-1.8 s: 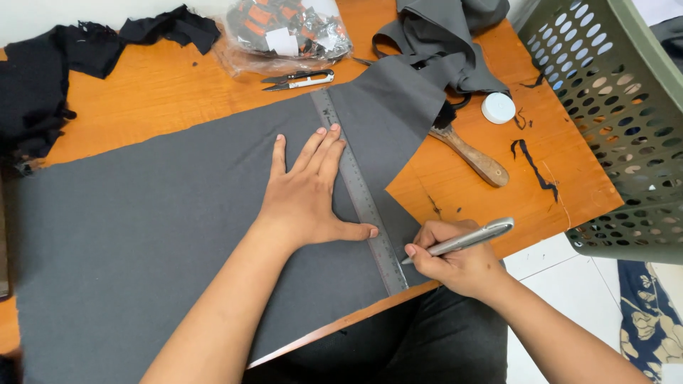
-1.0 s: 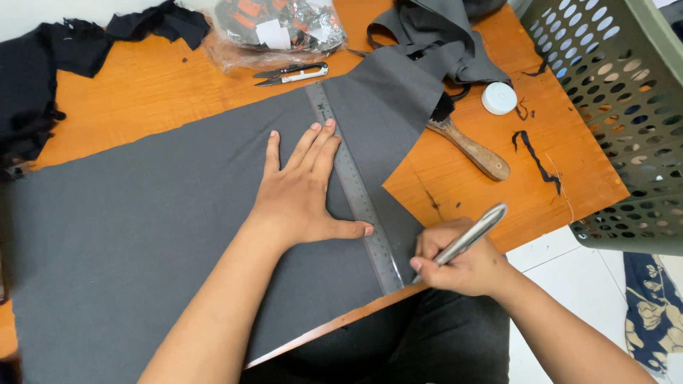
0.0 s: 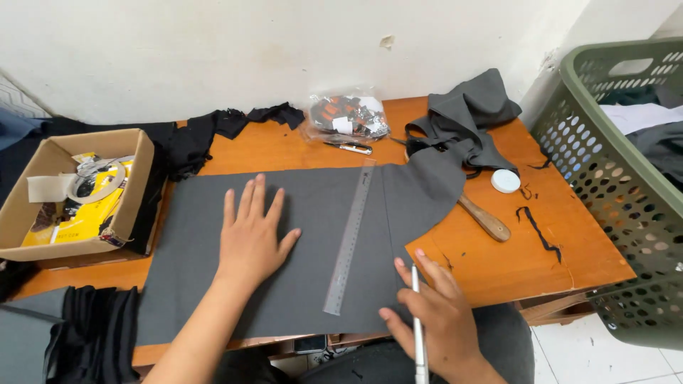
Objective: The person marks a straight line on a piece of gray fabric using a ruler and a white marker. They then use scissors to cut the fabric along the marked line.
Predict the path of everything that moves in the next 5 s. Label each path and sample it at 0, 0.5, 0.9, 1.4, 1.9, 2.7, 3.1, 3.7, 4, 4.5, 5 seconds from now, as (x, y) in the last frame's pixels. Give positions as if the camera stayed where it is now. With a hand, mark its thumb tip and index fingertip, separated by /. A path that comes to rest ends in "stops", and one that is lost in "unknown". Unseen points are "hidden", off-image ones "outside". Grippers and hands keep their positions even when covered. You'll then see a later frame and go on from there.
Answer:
large gray fabric piece: (299, 243) (286, 248) (288, 248) (283, 268) (267, 279) (276, 244) (276, 248) (257, 248) stops
clear plastic ruler: (350, 237) (364, 232) (441, 249) (441, 228) (469, 202) stops
white marker pen: (418, 325) (427, 347) (497, 348) (470, 297) (486, 244) (475, 225) stops
black-handled scissors: (465, 170) (465, 170) (465, 170) (465, 170) (465, 170) (465, 170) (465, 170) (465, 170) (465, 170) (430, 150) (512, 173)
crumpled gray fabric scrap: (467, 119) (467, 119) (467, 119) (467, 119) (467, 119) (467, 119) (467, 119) (467, 119) (464, 108) (461, 108) (482, 132)
wooden-handled brush: (480, 217) (480, 217) (480, 217) (480, 217) (466, 187) (451, 181) stops
left hand: (299, 230)/(279, 190) (238, 278)/(214, 236) (238, 285)/(204, 243) (338, 355)/(366, 333) (273, 378)/(307, 352) (306, 288)/(285, 246) (274, 269)/(234, 242) (261, 268)/(209, 257) (264, 268)/(216, 253) stops
right hand: (382, 309)/(403, 307) (390, 353)/(402, 296) (468, 339)/(514, 317) (451, 287)/(472, 261) (469, 236)/(481, 211) (484, 238)/(493, 235) (424, 244)/(426, 213) (483, 169)/(476, 160) (461, 166)/(461, 154) (469, 159)/(466, 149) (536, 177)/(498, 114)

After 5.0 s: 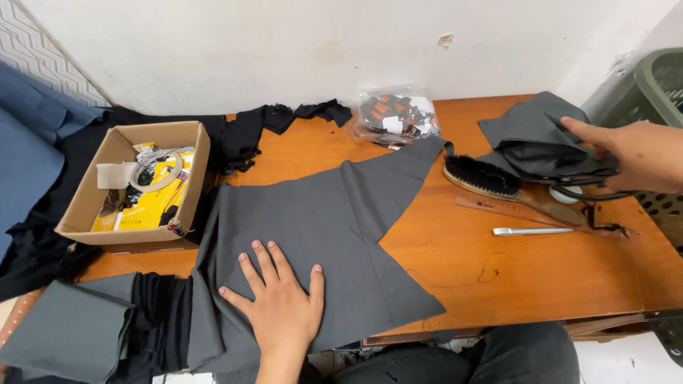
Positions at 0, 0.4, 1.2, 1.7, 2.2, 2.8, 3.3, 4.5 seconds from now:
large gray fabric piece: (312, 245) (313, 251) (312, 244) (310, 248) (310, 258) (331, 277) (341, 278) (344, 284)
black-handled scissors: (582, 181) (624, 191) outside (583, 274) outside outside outside outside
crumpled gray fabric scrap: (539, 137) (563, 169) (500, 239) stops
left hand: (316, 267)/(269, 244) (319, 266)/(272, 243) (318, 265)/(273, 242) (321, 264)/(274, 242) (388, 371)/(394, 374) (398, 359)/outside (428, 355)/(428, 357) (443, 367)/(437, 367)
right hand: (604, 186)/(564, 118) (639, 217)/(654, 154) (674, 29)/outside (616, 275)/(537, 262) outside outside outside outside

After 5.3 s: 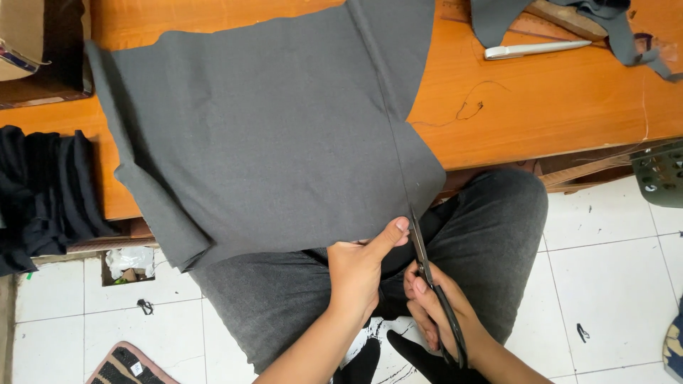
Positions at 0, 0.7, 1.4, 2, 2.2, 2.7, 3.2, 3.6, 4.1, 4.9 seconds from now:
large gray fabric piece: (277, 130) (281, 134) (281, 136) (280, 137) (280, 137) (281, 139) (281, 140) (282, 141) stops
black-handled scissors: (426, 272) (427, 269) (427, 267) (428, 264) (428, 264) (429, 263) stops
left hand: (405, 221)/(401, 222) (409, 225)/(404, 227) (410, 228)/(404, 233) (412, 229)/(406, 237) (411, 229)/(408, 238) (413, 232)/(407, 243) (415, 234)/(404, 257) (415, 236)/(400, 259) (415, 238)/(411, 253) (417, 240)/(396, 268)
right hand: (411, 279)/(410, 297) (413, 275)/(411, 295) (415, 271)/(413, 292) (417, 269)/(413, 291) (416, 267)/(413, 289) (417, 264)/(411, 286) stops

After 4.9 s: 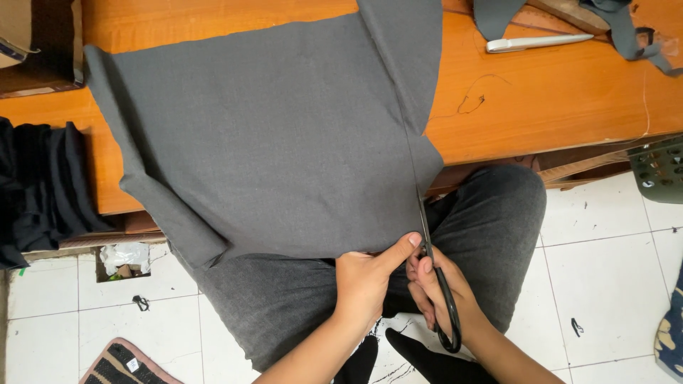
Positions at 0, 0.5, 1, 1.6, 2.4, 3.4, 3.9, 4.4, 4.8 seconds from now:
large gray fabric piece: (282, 139) (282, 140) (283, 141) (283, 144) (284, 147) (285, 150) stops
left hand: (417, 236)/(396, 263) (417, 237)/(411, 250) (419, 240)/(410, 253) (419, 244)/(411, 253) (419, 247)/(412, 251) (420, 252)/(411, 261) (421, 254)/(414, 262) (420, 255)/(411, 252) (420, 256)/(411, 255)

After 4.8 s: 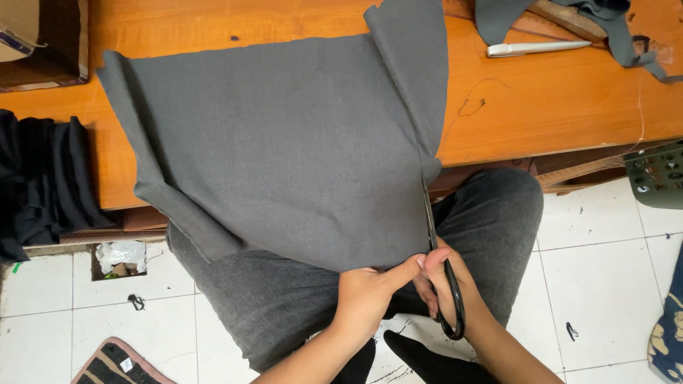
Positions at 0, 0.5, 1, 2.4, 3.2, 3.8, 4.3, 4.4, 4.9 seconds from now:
large gray fabric piece: (291, 150) (292, 152) (293, 153) (296, 158) (299, 162) (301, 165) (301, 169) stops
left hand: (420, 256)/(411, 255) (420, 258)/(409, 261) (421, 261)/(413, 262) (425, 275)/(421, 291) (426, 280)/(422, 276) (426, 285)/(423, 288) (429, 289)/(425, 305) (429, 290)/(426, 306) (429, 294)/(424, 299)
right hand: (429, 249)/(418, 271) (424, 249)/(408, 251) (430, 248)/(401, 251) (435, 241)/(428, 272) (436, 241)/(424, 267) (439, 239)/(427, 270) stops

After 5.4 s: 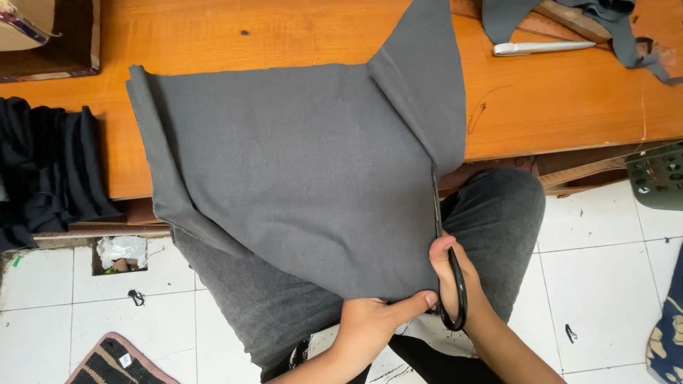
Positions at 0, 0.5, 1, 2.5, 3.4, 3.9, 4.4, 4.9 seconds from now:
large gray fabric piece: (309, 171) (312, 174) (314, 176) (355, 130) (286, 104) (267, 84) (258, 82) (244, 66)
black-handled scissors: (440, 236) (441, 236) (441, 235) (500, 231) (416, 96) (426, 201) (390, 189) (386, 182)
left hand: (432, 294)/(421, 276) (434, 299)/(418, 268) (435, 303)/(423, 278) (366, 152)/(345, 101) (256, 129)/(229, 67) (354, 177)/(334, 137) (326, 157)/(349, 149) (315, 135)/(324, 104)
right hand: (445, 233)/(429, 236) (443, 234)/(423, 242) (441, 232)/(430, 260) (521, 212)/(481, 245) (390, 113)/(421, 63) (448, 219)/(411, 233) (386, 191)/(372, 218) (380, 186)/(370, 215)

